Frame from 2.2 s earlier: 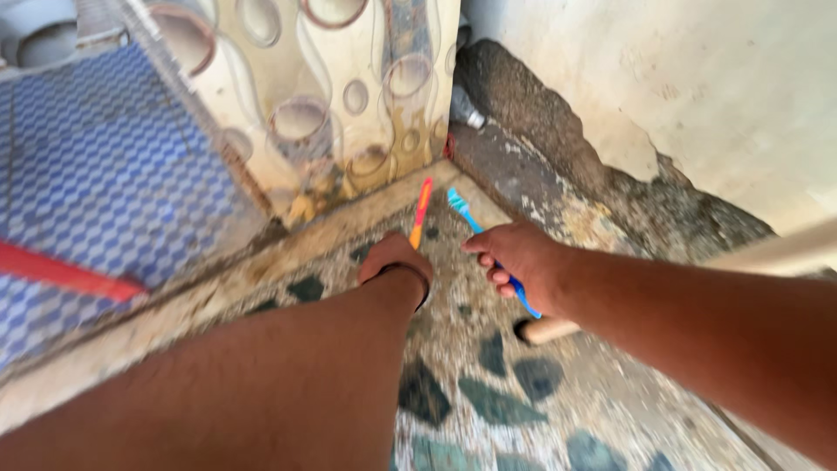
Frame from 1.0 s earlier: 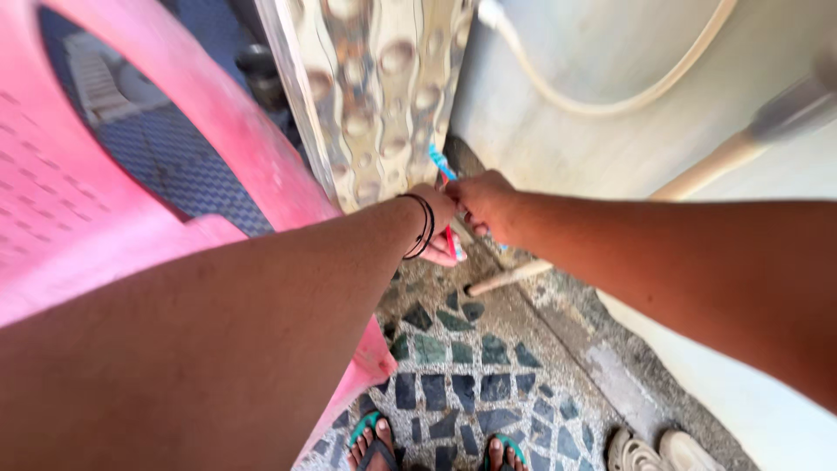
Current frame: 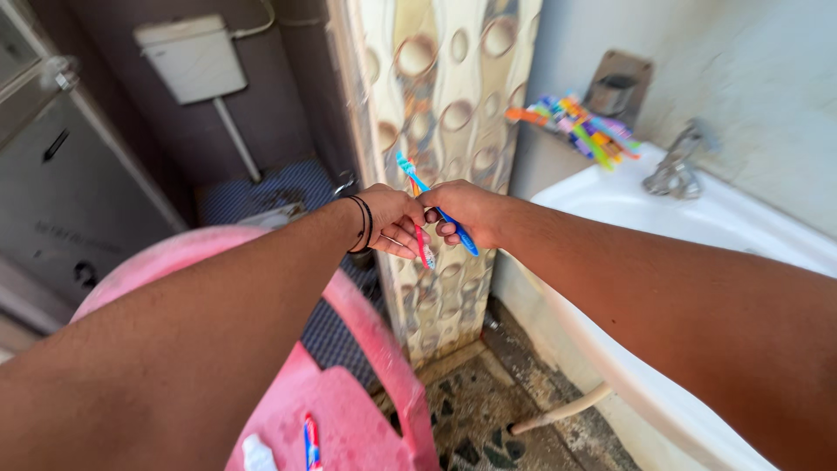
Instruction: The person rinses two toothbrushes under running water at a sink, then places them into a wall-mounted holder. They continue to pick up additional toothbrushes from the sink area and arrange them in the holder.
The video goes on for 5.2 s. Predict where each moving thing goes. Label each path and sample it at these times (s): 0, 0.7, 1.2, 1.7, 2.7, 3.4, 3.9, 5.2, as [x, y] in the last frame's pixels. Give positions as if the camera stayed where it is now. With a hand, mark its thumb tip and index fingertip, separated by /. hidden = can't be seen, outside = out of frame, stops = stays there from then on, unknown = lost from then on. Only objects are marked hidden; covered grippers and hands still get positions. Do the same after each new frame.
orange and pink toothbrush: [418, 225] [592, 203] [645, 263] [619, 258] [607, 260] [614, 262] [619, 256] [626, 243]
blue toothbrush: [438, 205] [718, 144] [687, 278] [655, 267] [672, 290] [673, 287] [674, 286] [675, 271]
left hand: [422, 220]/[424, 225] [611, 204]/[603, 213] [653, 236]/[657, 248] [643, 226]/[637, 252] [643, 239]/[635, 244] [645, 231]/[640, 245] [652, 225]/[650, 239] [619, 205]/[634, 224]
right hand: [420, 204]/[424, 211] [687, 135]/[701, 173] [680, 259]/[676, 253] [646, 255]/[632, 252] [647, 249]/[635, 267] [654, 242]/[651, 272] [655, 236]/[648, 258] [657, 250]/[635, 271]

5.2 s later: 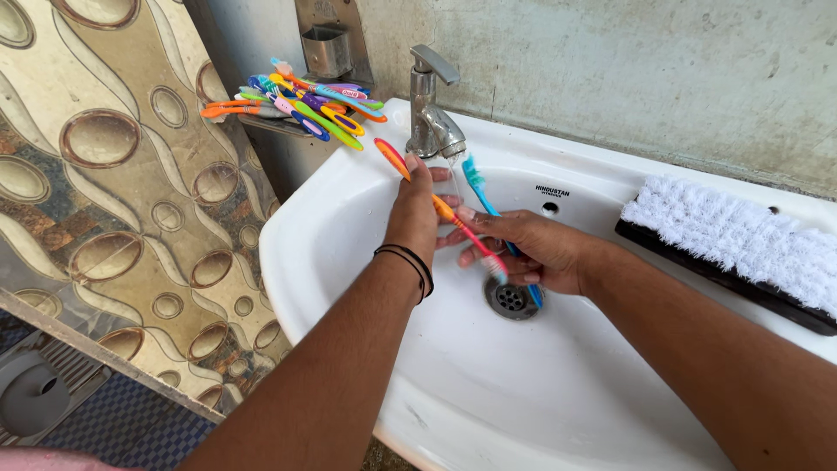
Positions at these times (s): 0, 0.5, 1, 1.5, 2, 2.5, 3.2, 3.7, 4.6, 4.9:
orange and pink toothbrush: [442, 209] [426, 188] [415, 204] [422, 226] [423, 241] [455, 260] [525, 269] [527, 274] [506, 278] [511, 274]
left hand: [411, 160]/[448, 179] [428, 173]/[427, 197] [411, 186]/[422, 199] [473, 200]/[470, 249] [467, 178]/[486, 183] [450, 208]/[457, 195] [460, 211]/[461, 205] [447, 199]/[460, 213] [476, 213]/[472, 204] [473, 199]/[474, 205]
right hand: [470, 213]/[458, 248] [462, 238]/[460, 236] [479, 211]/[478, 217] [476, 217]/[465, 233] [478, 214]/[487, 228] [467, 224]/[475, 234] [473, 224]/[471, 235] [479, 233]/[474, 245] [482, 230]/[470, 244] [479, 220]/[476, 240]

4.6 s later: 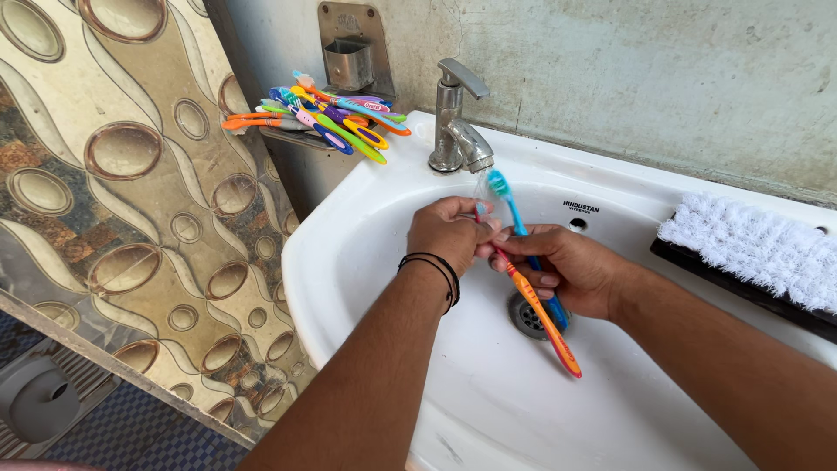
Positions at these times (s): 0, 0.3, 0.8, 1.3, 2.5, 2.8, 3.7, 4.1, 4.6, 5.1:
orange and pink toothbrush: [527, 290] [532, 287] [528, 290] [532, 294] [536, 286] [528, 280] [524, 277] [468, 283] [483, 289] [498, 283]
blue toothbrush: [527, 249] [531, 244] [523, 247] [523, 250] [518, 250] [516, 239] [522, 235] [523, 245] [531, 253] [527, 266]
left hand: [495, 223]/[491, 214] [493, 210]/[493, 215] [484, 211]/[486, 212] [475, 201]/[483, 226] [491, 187]/[486, 220] [494, 218]/[498, 203] [487, 207]/[484, 203] [456, 184]/[464, 191] [482, 202]/[481, 205] [481, 179]/[484, 194]
right hand: [504, 241]/[490, 256] [501, 232]/[498, 252] [494, 230]/[489, 252] [492, 234]/[494, 261] [501, 218]/[502, 250] [496, 231]/[485, 238] [500, 216]/[481, 228] [478, 234]/[485, 260] [498, 215]/[495, 233] [497, 211]/[487, 235]

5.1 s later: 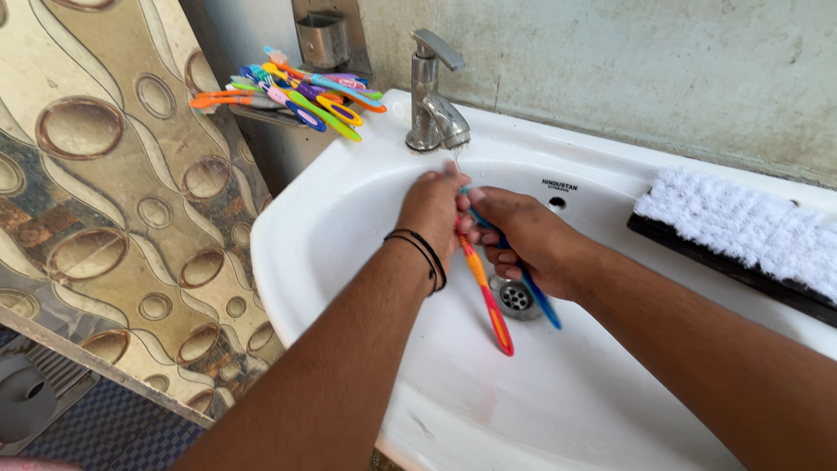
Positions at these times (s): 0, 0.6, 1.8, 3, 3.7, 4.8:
orange and pink toothbrush: [480, 272] [458, 281] [500, 272] [420, 172] [186, 100] outside
blue toothbrush: [507, 253] [533, 273] [510, 259] [430, 168] outside outside
left hand: [462, 166]/[466, 181] [441, 166]/[459, 194] [497, 206]/[479, 186] [409, 83]/[389, 69] outside outside
right hand: [477, 197]/[467, 222] [485, 182]/[487, 229] [496, 214]/[479, 205] [453, 42]/[413, 24] outside outside

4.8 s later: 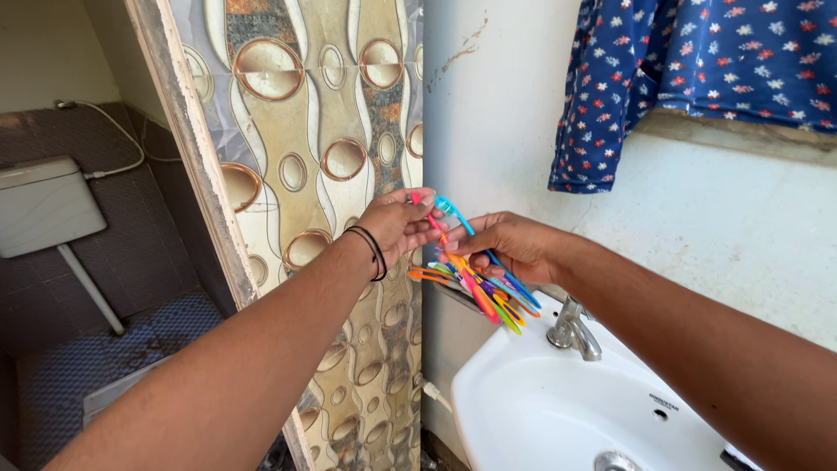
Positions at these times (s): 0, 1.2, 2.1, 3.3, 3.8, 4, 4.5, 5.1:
orange and pink toothbrush: [455, 259] [418, 277] [411, 273] [441, 208] [481, 206] [487, 217] [491, 223] [486, 224]
blue toothbrush: [488, 254] [510, 277] [475, 247] [492, 212] [499, 216] [501, 220] [499, 221] [492, 220]
left hand: [427, 200]/[432, 196] [405, 263]/[398, 255] [420, 251]/[416, 262] [448, 196]/[447, 199] [481, 193]/[478, 196] [489, 202]/[482, 201] [491, 207]/[487, 204] [483, 216]/[479, 213]
right hand: [454, 250]/[449, 248] [481, 256]/[474, 265] [471, 216]/[456, 228] [494, 193]/[494, 190] [500, 202]/[502, 203] [499, 208]/[506, 206] [501, 215]/[508, 215] [493, 224]/[501, 214]

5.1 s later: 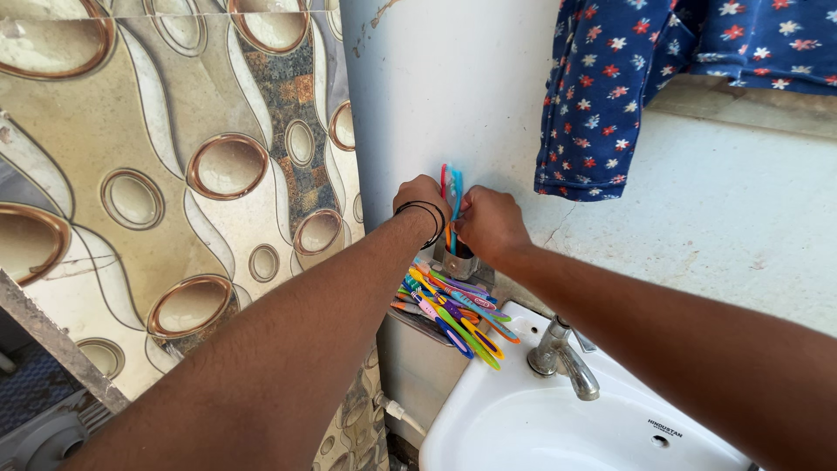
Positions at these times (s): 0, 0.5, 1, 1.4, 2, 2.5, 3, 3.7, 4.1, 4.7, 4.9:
orange and pink toothbrush: [447, 222] [436, 229] [441, 244] stops
blue toothbrush: [455, 222] [439, 233] [442, 263] stops
yellow and purple toothbrush: [458, 314] [458, 314] [458, 314] [455, 312] [456, 315] [447, 294] [419, 261] [425, 299] [419, 271] [456, 220] [470, 213]
left hand: [443, 213]/[438, 209] [432, 221]/[433, 220] [404, 266]/[405, 264] [406, 301]/[412, 299] [426, 301]/[429, 300] [427, 279]/[433, 276] [374, 269]/[387, 269] [364, 270]/[372, 279] [375, 256]/[382, 264] [450, 221]/[458, 216] [470, 226]/[475, 217]
right hand: [457, 227]/[466, 212] [463, 237]/[457, 221] [437, 283]/[434, 276] [440, 305]/[447, 299] [440, 308]/[456, 302] [425, 281]/[448, 285] [414, 242]/[400, 248] [377, 286]/[378, 302] [384, 257]/[383, 264] [445, 217]/[453, 206] [464, 213]/[466, 198]

